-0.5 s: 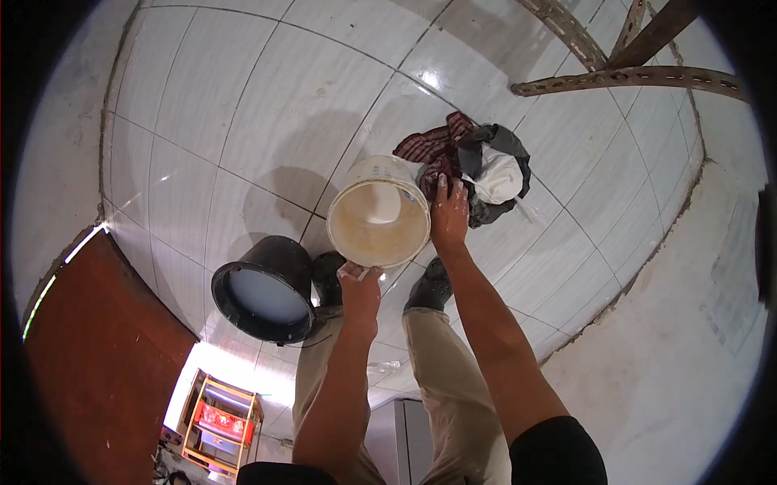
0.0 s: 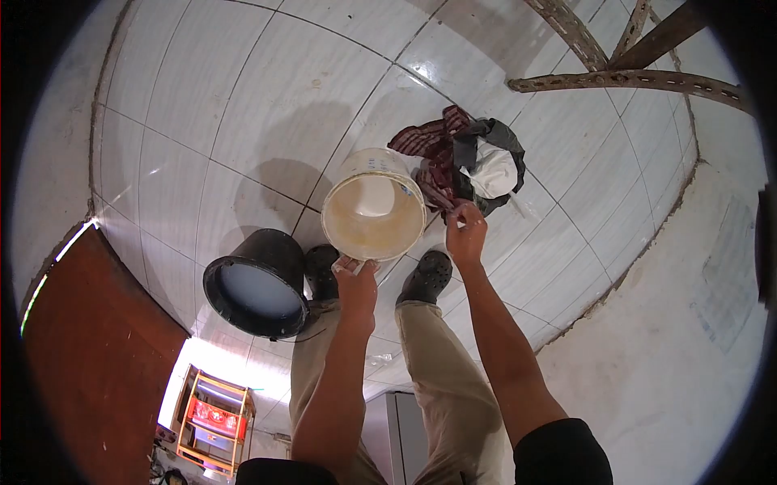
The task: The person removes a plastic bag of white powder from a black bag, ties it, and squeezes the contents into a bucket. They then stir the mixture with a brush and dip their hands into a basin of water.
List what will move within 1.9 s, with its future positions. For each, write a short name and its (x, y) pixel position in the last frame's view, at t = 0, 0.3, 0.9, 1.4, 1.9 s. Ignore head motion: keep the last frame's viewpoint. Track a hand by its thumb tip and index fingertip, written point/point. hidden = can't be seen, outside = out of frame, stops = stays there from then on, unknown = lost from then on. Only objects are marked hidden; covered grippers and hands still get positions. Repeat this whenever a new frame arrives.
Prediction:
cream plastic bucket: (374, 210) (374, 209) (380, 206) (386, 229) (389, 458)
small paint brush: hidden hidden (430, 177) (406, 196) (436, 435)
left hand: (372, 262)/(354, 256) (374, 262)/(354, 255) (362, 257)/(340, 247) (370, 273)/(377, 270) outside/(348, 474)
right hand: (450, 212)/(452, 211) (460, 217)/(459, 222) (425, 214)/(433, 194) (448, 223)/(449, 214) outside

